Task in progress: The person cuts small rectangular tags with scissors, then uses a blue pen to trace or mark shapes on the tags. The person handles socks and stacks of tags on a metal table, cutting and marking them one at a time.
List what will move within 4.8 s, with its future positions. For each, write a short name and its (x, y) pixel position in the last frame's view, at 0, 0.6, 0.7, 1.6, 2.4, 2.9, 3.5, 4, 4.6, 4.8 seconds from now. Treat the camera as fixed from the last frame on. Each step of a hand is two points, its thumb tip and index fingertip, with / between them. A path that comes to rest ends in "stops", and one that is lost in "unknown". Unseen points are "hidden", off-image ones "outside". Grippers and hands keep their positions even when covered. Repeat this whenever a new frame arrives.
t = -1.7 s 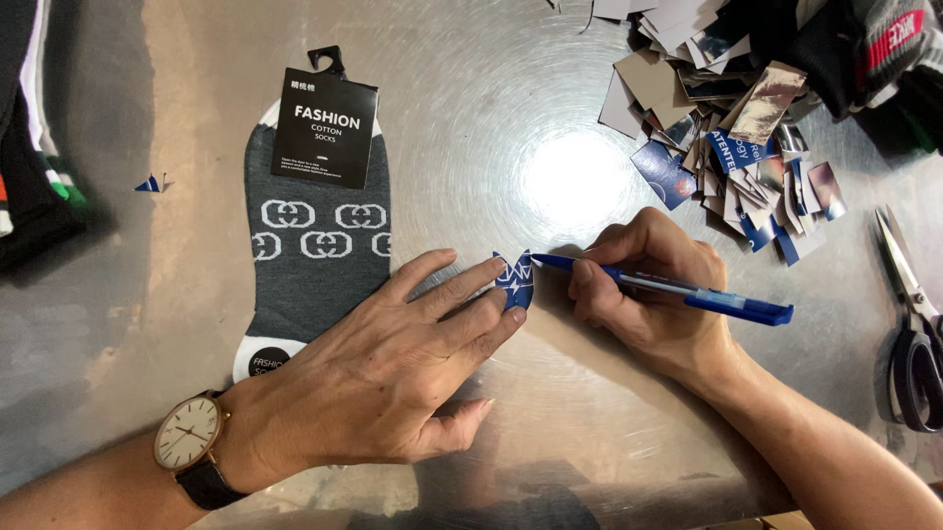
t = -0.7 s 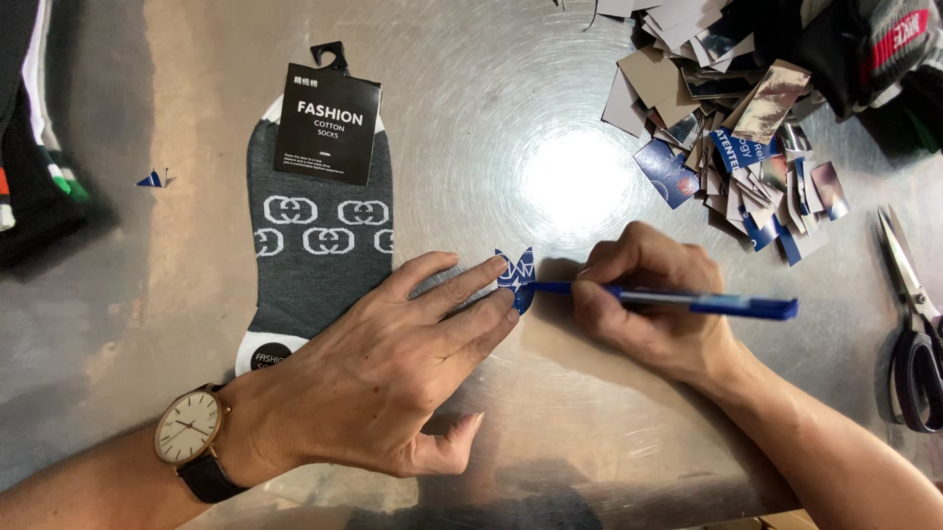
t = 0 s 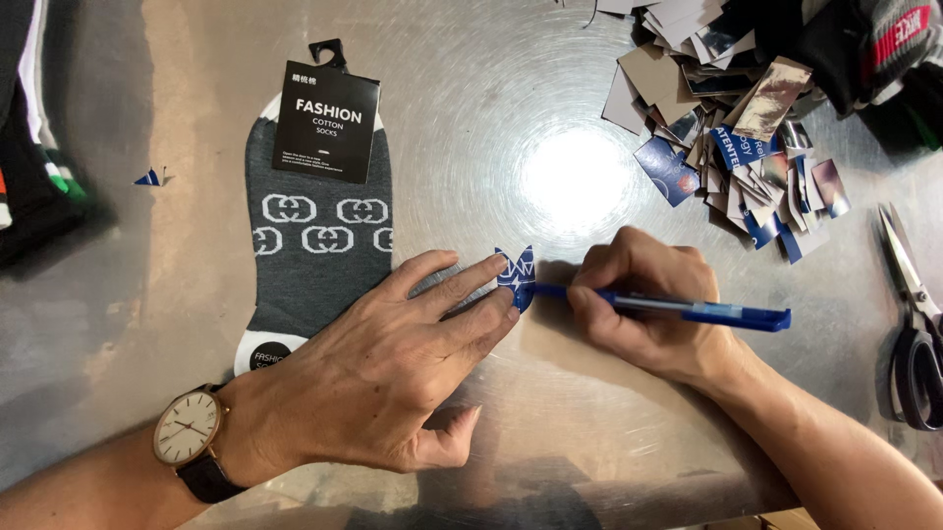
small notched card cutout, blue with brown back: (516, 278) (515, 278) (516, 278) (531, 303) stops
left hand: (459, 410)/(501, 315) (455, 404)/(503, 313) (459, 403)/(507, 312) (472, 430)/(498, 353) (476, 433)/(499, 345) (481, 430)/(510, 340) (477, 434)/(518, 333) (474, 431)/(517, 333) (478, 434)/(513, 338) (481, 431)/(510, 337)
right hand: (576, 291)/(597, 293) (585, 289)/(606, 291) (576, 301)/(599, 303) (579, 280)/(601, 281) (573, 292)/(593, 291) (569, 325)/(593, 324) (581, 301)/(601, 300) (579, 302)/(601, 304) (574, 312)/(598, 312) (575, 315)/(603, 318)

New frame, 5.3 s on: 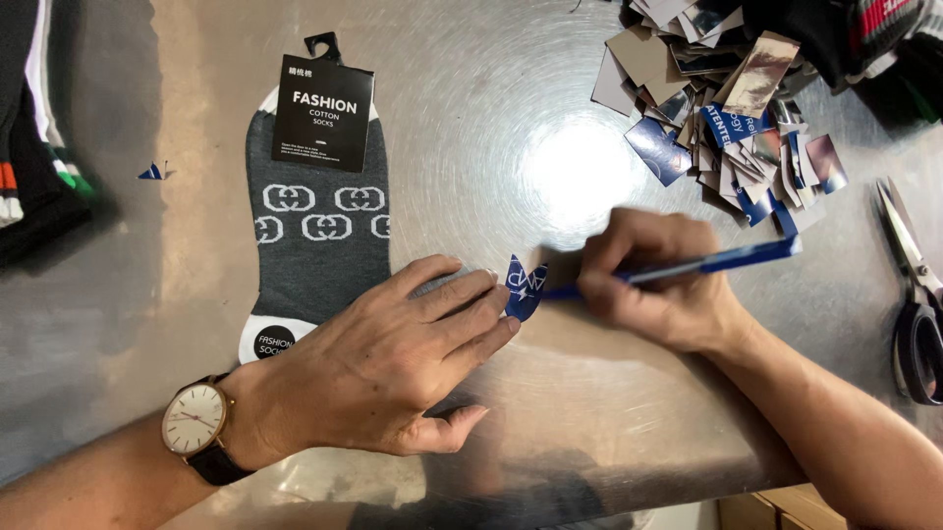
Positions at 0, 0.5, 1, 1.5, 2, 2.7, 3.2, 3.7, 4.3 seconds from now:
blue ballpoint pen: (667, 271) (661, 290) (690, 258) (690, 257) (664, 277) (637, 281) (640, 271) (650, 267) (653, 277)
small notched card cutout, blue with brown back: (525, 287) (532, 291) (530, 321) (519, 307) (517, 293) (514, 283) stops
left hand: (475, 412)/(506, 319) (483, 418)/(522, 330) (493, 368)/(527, 340) (476, 339)/(489, 310) (490, 401)/(522, 312) (483, 391)/(505, 313) (482, 396)/(506, 311) (477, 402)/(507, 313) (473, 398)/(499, 316)
right hand: (582, 280)/(599, 289) (581, 309)/(600, 300) (622, 249)/(612, 242) (615, 270)/(612, 241) (577, 293)/(588, 282) (545, 289)/(567, 279) (549, 273)/(571, 264) (557, 267)/(576, 257) (557, 276)/(583, 270)

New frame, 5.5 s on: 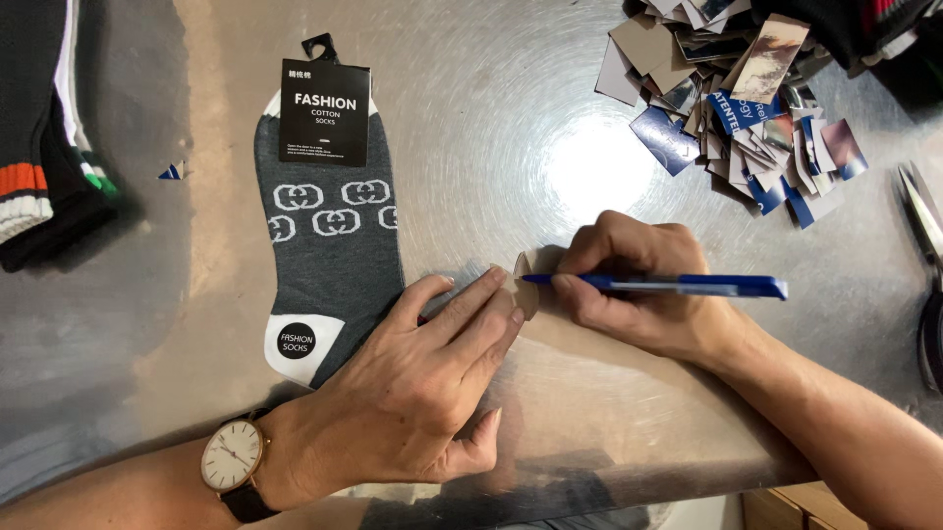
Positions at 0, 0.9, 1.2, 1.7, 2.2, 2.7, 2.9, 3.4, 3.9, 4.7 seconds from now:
blue ballpoint pen: (653, 283) (671, 266) (660, 284) (661, 284) (655, 273) (653, 281) (652, 286) (637, 312) (644, 314) (645, 303)
left hand: (479, 405)/(503, 317) (484, 407)/(517, 319) (479, 407)/(511, 331) (479, 406)/(511, 332) (481, 406)/(509, 334) (477, 405)/(509, 335) (477, 405)/(509, 332) (481, 403)/(510, 336) (471, 397)/(503, 342) (475, 402)/(508, 330)
right hand: (562, 292)/(586, 283) (583, 280)/(597, 272) (564, 302)/(592, 297) (561, 300)/(589, 295) (560, 277)/(585, 275) (561, 279)/(586, 276) (559, 280)/(584, 274) (547, 326)/(577, 313) (563, 345)/(586, 338) (549, 321)/(579, 308)

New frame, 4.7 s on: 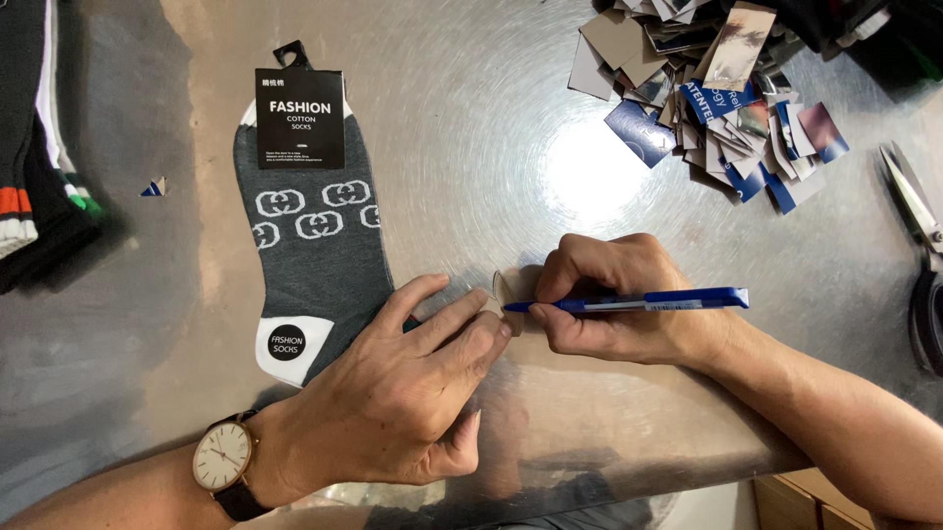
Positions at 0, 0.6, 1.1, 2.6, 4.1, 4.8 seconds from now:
blue ballpoint pen: (626, 303) (626, 292) (635, 287) (624, 277) (638, 278) (634, 278)
right hand: (534, 326)/(563, 311) (537, 296)/(563, 283) (548, 314)/(569, 304) (531, 293)/(559, 282) (544, 303)/(573, 295) (539, 291)/(570, 285)

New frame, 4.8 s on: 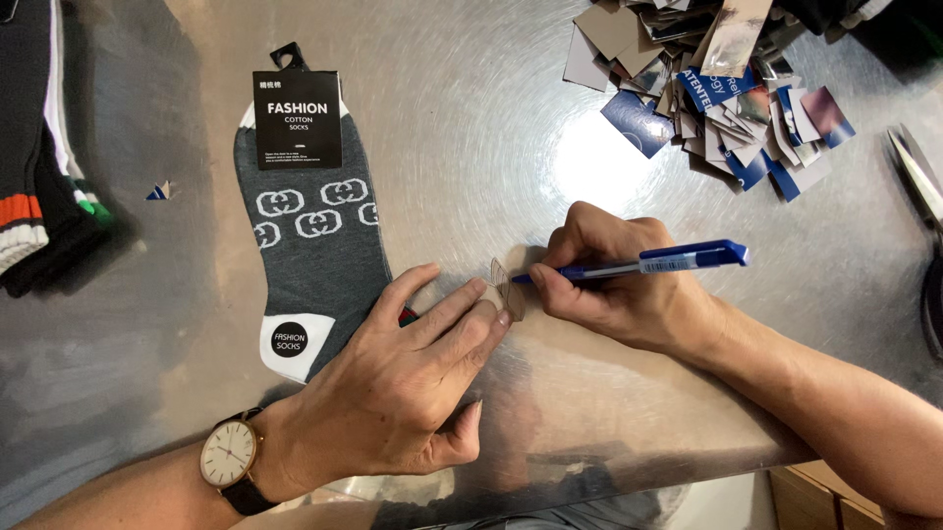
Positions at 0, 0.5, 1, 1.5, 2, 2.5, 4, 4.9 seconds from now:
blue ballpoint pen: (629, 266) (632, 277) (636, 278) (643, 253) (633, 262) (633, 265) (621, 292) (619, 295)
small notched card cutout, blue with brown back: (505, 291) (506, 291) (505, 291) (518, 310) (517, 309) (515, 310) (515, 302) (514, 302)
left hand: (470, 402)/(491, 327) (468, 400)/(490, 328) (468, 399)/(490, 328) (466, 415)/(500, 338) (468, 402)/(498, 340) (468, 397)/(497, 335) (476, 415)/(489, 348) (472, 412)/(478, 352)
right hand: (535, 281)/(566, 274) (542, 307)/(577, 300) (542, 294)/(574, 290) (555, 293)/(580, 286) (541, 300)/(575, 291) (547, 305)/(581, 296) (534, 323)/(566, 311) (533, 328)/(562, 316)

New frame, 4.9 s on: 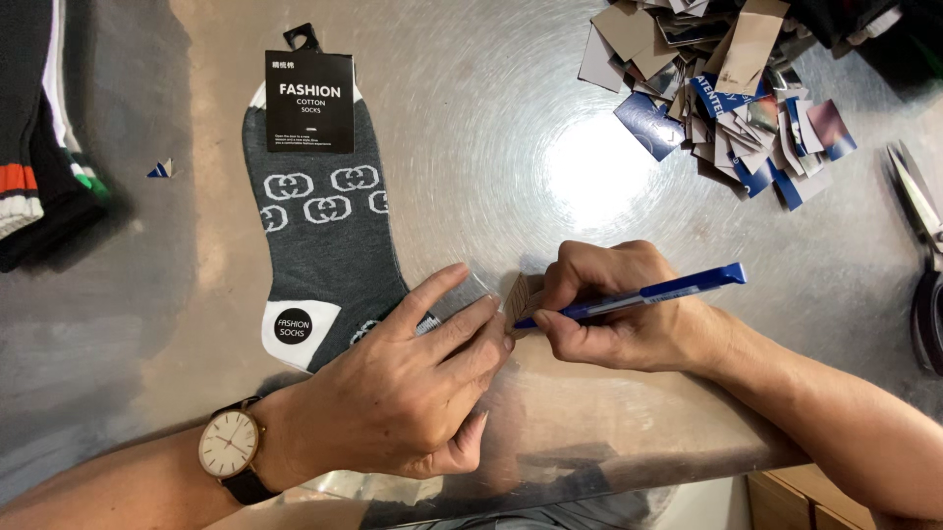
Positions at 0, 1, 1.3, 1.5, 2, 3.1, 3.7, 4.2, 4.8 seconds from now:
blue ballpoint pen: (629, 299) (625, 303) (661, 258) (638, 276) (636, 283) (639, 291) (634, 288) (634, 295) (637, 303)
left hand: (477, 414)/(483, 353) (475, 408)/(480, 353) (469, 413)/(502, 337) (470, 414)/(506, 340) (471, 418)/(508, 342) (471, 408)/(493, 344) (472, 403)/(486, 347) (470, 407)/(475, 357) (469, 403)/(462, 367)
right hand: (540, 329)/(570, 318) (543, 329)/(572, 318) (572, 282)/(592, 273) (552, 298)/(575, 292) (546, 294)/(574, 287) (546, 308)/(574, 304) (543, 301)/(573, 296) (544, 319)/(574, 313) (545, 327)/(580, 319)

